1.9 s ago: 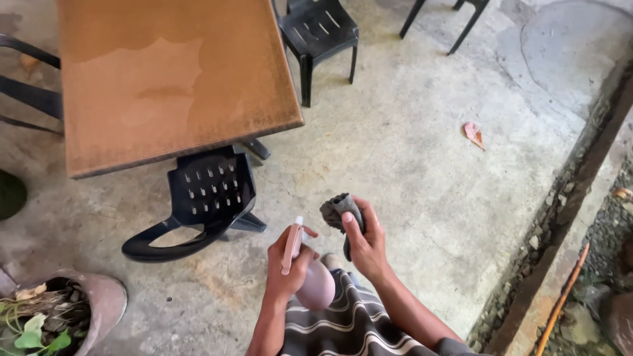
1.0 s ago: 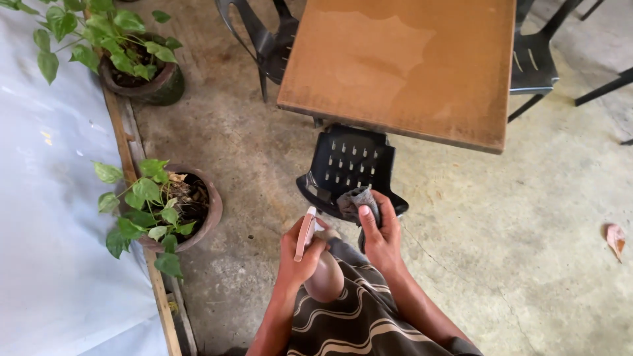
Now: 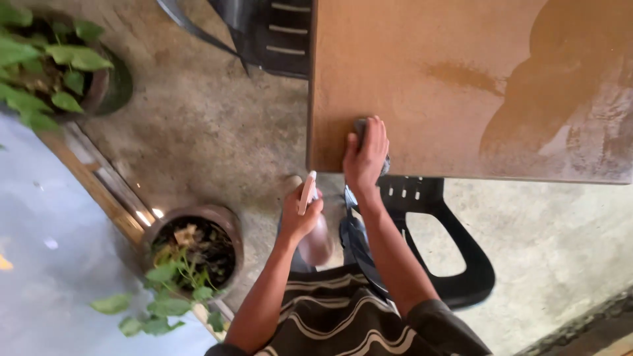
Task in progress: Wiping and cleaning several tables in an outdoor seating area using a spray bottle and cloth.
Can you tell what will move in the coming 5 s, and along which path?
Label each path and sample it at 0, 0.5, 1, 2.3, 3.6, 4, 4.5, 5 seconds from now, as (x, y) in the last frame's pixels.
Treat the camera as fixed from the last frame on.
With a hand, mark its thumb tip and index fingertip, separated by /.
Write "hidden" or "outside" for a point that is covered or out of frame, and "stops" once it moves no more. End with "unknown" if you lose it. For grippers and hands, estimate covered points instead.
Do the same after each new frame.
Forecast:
pink spray bottle: (313, 223) (293, 201) (300, 200) (391, 221) (536, 221) (532, 212) (544, 149) (542, 148)
gray cloth: (368, 143) (362, 130) (351, 132) (458, 142) (551, 146) (561, 129) (547, 110) (489, 67)
left hand: (318, 199)/(319, 193) (307, 179)/(315, 173) (316, 180)/(322, 176) (393, 200)/(398, 187) (535, 196)/(534, 181) (530, 187)/(530, 174) (535, 122)/(527, 111) (528, 133)/(520, 119)
right hand: (352, 134)/(368, 120) (346, 126)/(371, 104) (336, 132)/(356, 106) (439, 159)/(449, 130) (532, 163)/(534, 138) (543, 138)/(557, 114) (534, 130)/(534, 105) (473, 94)/(466, 66)

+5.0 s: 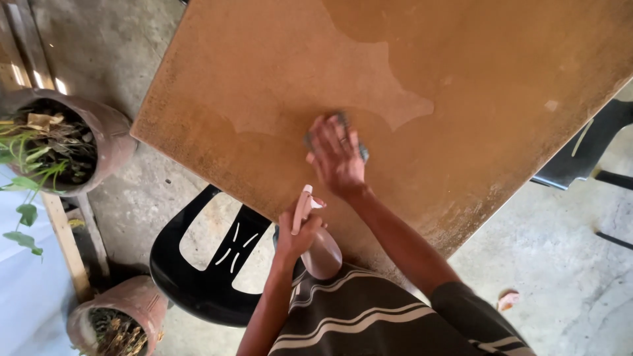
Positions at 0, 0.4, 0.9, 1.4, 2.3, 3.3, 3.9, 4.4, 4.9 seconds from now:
pink spray bottle: (315, 237) (305, 228) (345, 210) (354, 185) (291, 250) outside outside outside outside
gray cloth: (334, 140) (341, 137) (398, 156) (402, 109) (327, 148) outside outside outside outside
left hand: (316, 218)/(320, 202) (304, 209)/(309, 191) (350, 185)/(357, 172) (361, 158)/(364, 157) (286, 226)/(290, 207) outside outside outside outside
right hand: (309, 155)/(313, 127) (315, 151)/(322, 120) (382, 164)/(394, 142) (384, 115)/(400, 90) (329, 147)/(326, 131) outside outside outside outside

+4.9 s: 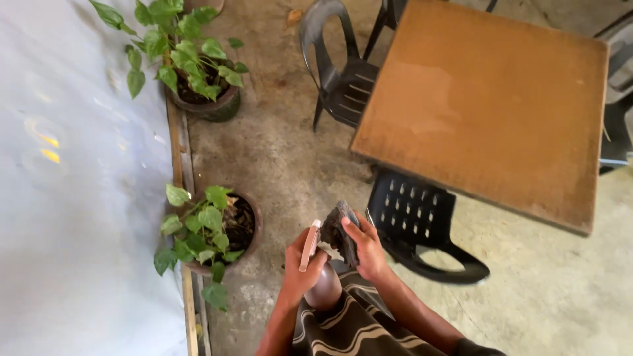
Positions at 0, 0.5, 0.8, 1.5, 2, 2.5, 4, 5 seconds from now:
pink spray bottle: (318, 271) (324, 177) (326, 130) (355, 127) (352, 104) (362, 95) (400, 90) (391, 63)
gray cloth: (339, 231) (353, 157) (358, 122) (411, 118) (385, 115) (394, 110) (439, 96) (443, 77)
left hand: (321, 251)/(326, 235) (335, 163)/(338, 154) (339, 121)/(349, 112) (367, 121)/(368, 123) (358, 101)/(363, 102) (371, 93)/(376, 95) (407, 88)/(410, 90) (401, 63)/(405, 66)
right hand: (346, 221)/(337, 221) (362, 147)/(359, 144) (367, 118)/(364, 117) (412, 115)/(414, 118) (366, 119)/(374, 104) (376, 110)/(390, 99) (427, 96)/(439, 88) (435, 78)/(448, 70)

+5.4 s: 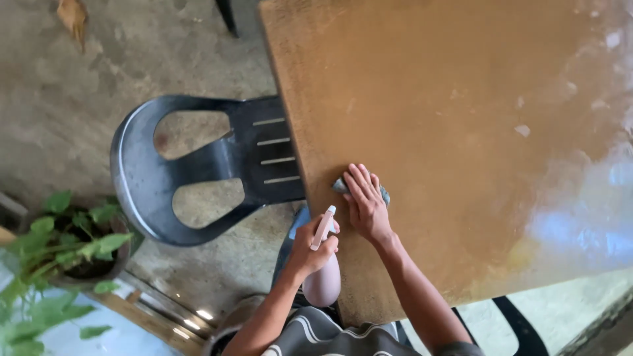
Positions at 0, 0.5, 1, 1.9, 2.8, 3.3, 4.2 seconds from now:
pink spray bottle: (321, 263) (332, 288) (324, 290) (381, 352) outside outside outside
gray cloth: (359, 189) (355, 188) (332, 221) (438, 311) outside outside outside
left hand: (332, 236)/(335, 229) (331, 265)/(331, 253) (318, 269)/(320, 252) (399, 343)/(416, 331) outside outside outside
right hand: (349, 194)/(347, 175) (359, 191)/(356, 173) (310, 237)/(298, 217) (463, 308)/(450, 295) outside outside outside

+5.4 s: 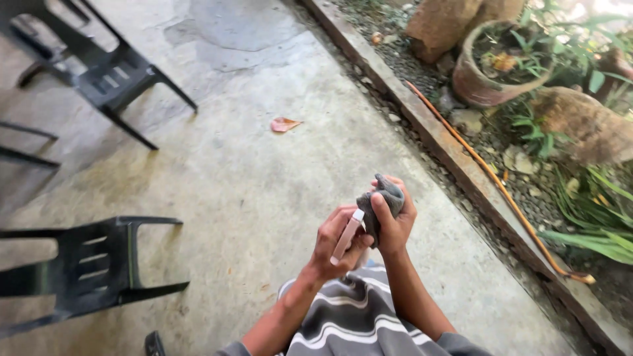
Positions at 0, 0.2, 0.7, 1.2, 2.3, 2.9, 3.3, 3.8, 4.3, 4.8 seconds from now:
pink spray bottle: (348, 242) (391, 177) (442, 61) outside outside outside outside outside outside outside
gray cloth: (380, 205) (424, 152) (465, 57) outside outside outside outside outside outside outside
left hand: (367, 237)/(365, 217) (409, 169)/(410, 151) (448, 62)/(461, 42) outside outside outside outside outside outside outside
right hand: (377, 194)/(379, 186) (418, 148)/(421, 144) (484, 60)/(470, 57) outside outside outside outside outside outside outside

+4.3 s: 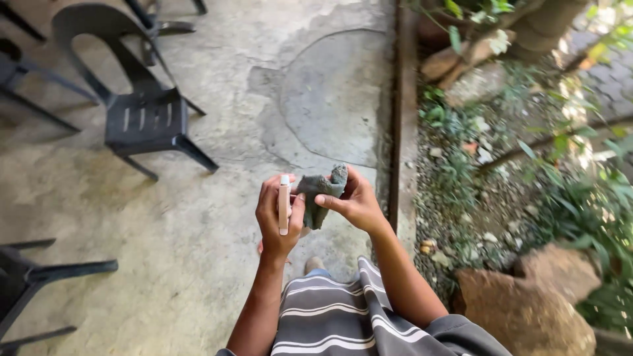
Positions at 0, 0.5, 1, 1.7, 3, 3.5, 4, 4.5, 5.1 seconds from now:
pink spray bottle: (285, 208) (232, 118) (216, 15) outside outside outside outside outside hidden
gray cloth: (320, 194) (266, 102) outside outside outside outside outside outside outside
left hand: (298, 197)/(294, 182) (241, 108)/(233, 94) (225, 7)/outside outside outside outside outside outside outside
right hand: (318, 200)/(327, 180) (266, 111)/(272, 99) (244, 9)/outside outside outside outside outside outside outside

